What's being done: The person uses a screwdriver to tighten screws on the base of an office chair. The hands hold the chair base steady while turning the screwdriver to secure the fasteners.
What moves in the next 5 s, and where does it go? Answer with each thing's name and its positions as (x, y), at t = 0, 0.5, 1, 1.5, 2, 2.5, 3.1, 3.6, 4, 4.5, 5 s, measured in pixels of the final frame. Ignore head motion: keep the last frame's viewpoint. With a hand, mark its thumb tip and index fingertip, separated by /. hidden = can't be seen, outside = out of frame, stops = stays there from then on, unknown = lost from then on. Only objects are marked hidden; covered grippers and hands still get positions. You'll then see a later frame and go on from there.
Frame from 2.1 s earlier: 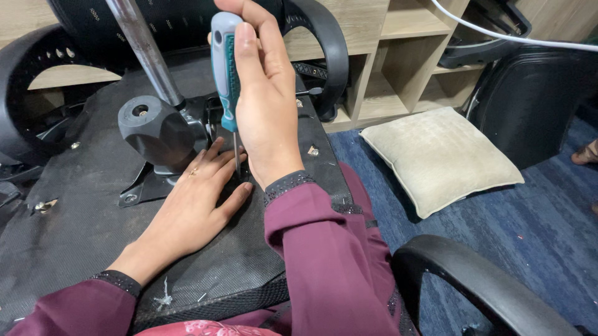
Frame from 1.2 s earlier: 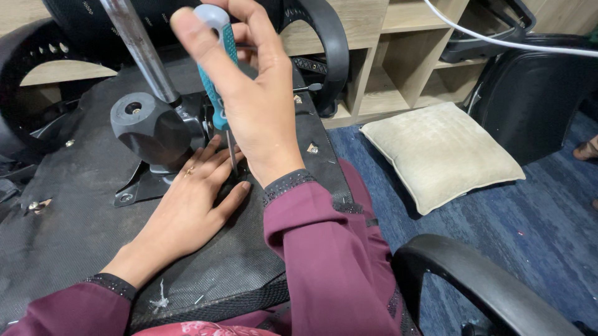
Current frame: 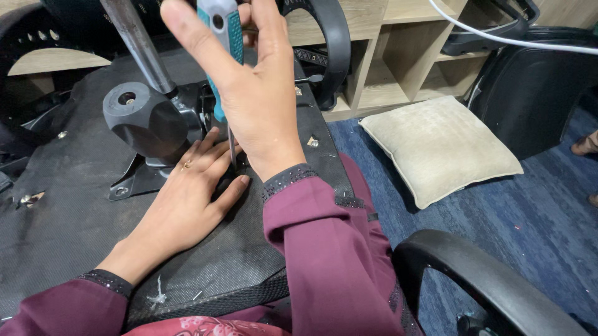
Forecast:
teal and gray screwdriver: (217, 84) (214, 86) (215, 84) (207, 83) (219, 77) (222, 81) (225, 90) (214, 81) (221, 83) (222, 78) (220, 70)
left hand: (244, 181)/(238, 145) (243, 182)/(237, 145) (243, 182)/(234, 146) (230, 178)/(231, 154) (228, 173)/(232, 159) (228, 176)/(222, 143) (224, 177)/(221, 135) (227, 177)/(221, 134) stops
right hand: (190, 16)/(207, 19) (187, 23)/(206, 29) (191, 20)/(204, 16) (181, 16)/outside (191, 10)/outside (193, 20)/outside (192, 36)/(212, 5) (188, 25)/(206, 0) (195, 15)/outside (194, 4)/outside (177, 32)/outside

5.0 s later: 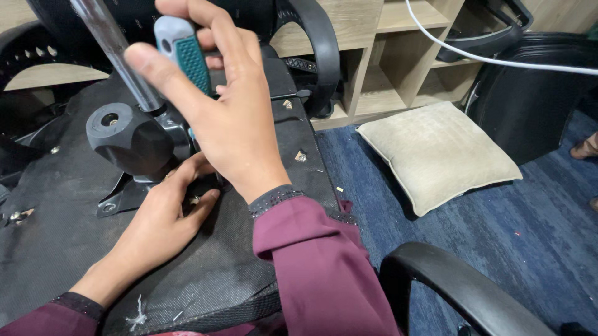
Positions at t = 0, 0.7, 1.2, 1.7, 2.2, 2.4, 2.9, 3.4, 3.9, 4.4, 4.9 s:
teal and gray screwdriver: (194, 95) (186, 99) (196, 100) (183, 108) (189, 106) (189, 105) (189, 111) (193, 112) (195, 110) (199, 114) (196, 119)
left hand: (215, 196)/(211, 154) (214, 197)/(210, 155) (212, 197)/(209, 155) (212, 197)/(214, 158) (212, 197)/(217, 165) (214, 193)/(215, 165) (218, 192)/(216, 168) (218, 195)/(224, 167) (197, 193)/(218, 150) (204, 192)/(217, 160) (210, 197)/(219, 160)
right hand: (148, 61)/(170, 26) (155, 39)/(165, 18) (152, 53)/(175, 26) (154, 62)/(169, 20) (148, 62)/(174, 19) (165, 44)/(180, 7) (172, 35)/outside (150, 30)/outside (151, 36)/outside (161, 56)/(168, 10) (159, 59)/outside

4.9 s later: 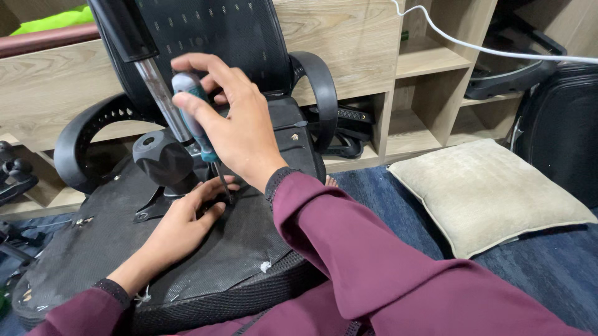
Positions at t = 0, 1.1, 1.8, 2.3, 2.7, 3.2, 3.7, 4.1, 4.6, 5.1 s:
teal and gray screwdriver: (202, 138) (211, 137) (214, 136) (208, 138) (209, 137) (213, 137) stops
right hand: (178, 101)/(177, 65) (186, 101)/(189, 76) (188, 92)/(192, 67) (182, 99)/(188, 75) (185, 100)/(191, 75) (192, 96)/(193, 71) (193, 83)/(190, 63) (197, 79)/(192, 61) (198, 85)/(196, 66) (195, 88)/(201, 74)

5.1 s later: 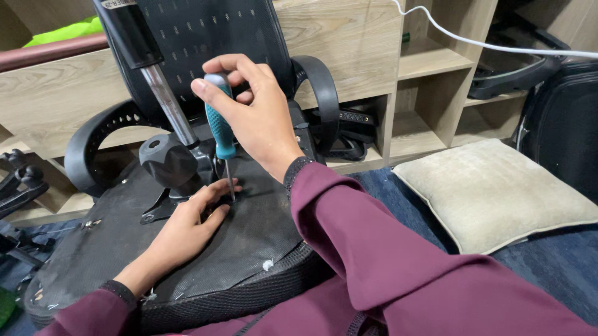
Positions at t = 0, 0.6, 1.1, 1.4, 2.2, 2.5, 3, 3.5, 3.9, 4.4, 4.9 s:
right hand: (202, 90)/(208, 76) (199, 87)/(192, 68) (185, 94)/(188, 66) (195, 91)/(187, 69) (203, 89)/(199, 65) (188, 99)/(192, 77) (195, 88)/(187, 67) (197, 92)/(188, 71) (193, 92)/(185, 71) (192, 98)/(187, 75) (195, 104)/(193, 79)

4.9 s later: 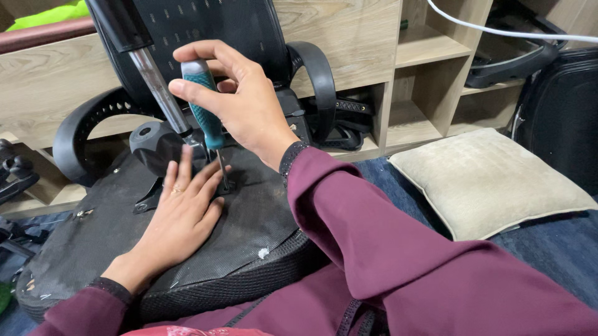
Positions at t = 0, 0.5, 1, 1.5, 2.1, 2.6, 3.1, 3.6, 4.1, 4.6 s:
teal and gray screwdriver: (210, 125) (221, 123) (215, 123) (213, 124) (207, 121) (202, 127) (204, 123) (196, 120) (200, 123) (205, 120)
left hand: (220, 202)/(224, 169) (221, 204)/(228, 175) (221, 204)/(228, 176) (222, 204)/(229, 175) (194, 168)/(200, 138) (203, 127)/(204, 108) (191, 123)/(203, 100) (207, 125)/(202, 104) (214, 134)/(215, 120) (211, 130)/(211, 117)
right hand: (185, 88)/(182, 61) (196, 74)/(197, 54) (200, 71)/(190, 41) (196, 72)/(187, 49) (189, 85)/(184, 50) (173, 88)/(170, 50) (182, 78)/(177, 54) (174, 77)/(166, 47) (181, 81)/(175, 58) (182, 75)/(175, 52)

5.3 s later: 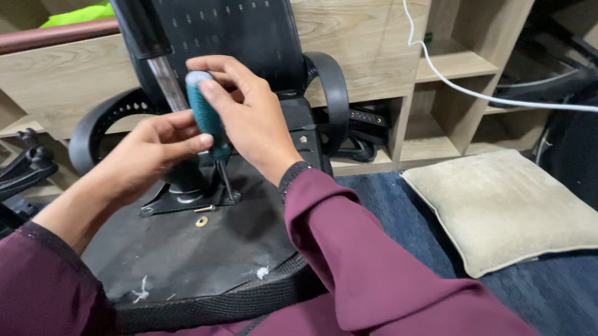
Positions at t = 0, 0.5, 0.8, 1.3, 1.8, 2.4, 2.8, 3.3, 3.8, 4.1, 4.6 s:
left hand: (209, 140)/(219, 126) (216, 143)/(222, 126) (215, 144)/(224, 133) (221, 148)/(230, 130) (223, 149)/(232, 132) (219, 151)/(228, 133) (230, 155)/(227, 142) (223, 154)/(225, 136) (224, 153)/(221, 127) (222, 151)/(220, 121) (221, 153)/(218, 132)
right hand: (192, 83)/(187, 63) (185, 95)/(189, 70) (195, 87)/(184, 65) (200, 83)/(194, 63) (198, 89)/(191, 58) (194, 100)/(196, 70) (188, 108)/(188, 77) (191, 100)/(186, 70) (187, 100)/(186, 76) (185, 93)/(183, 68) (178, 97)/(175, 74)

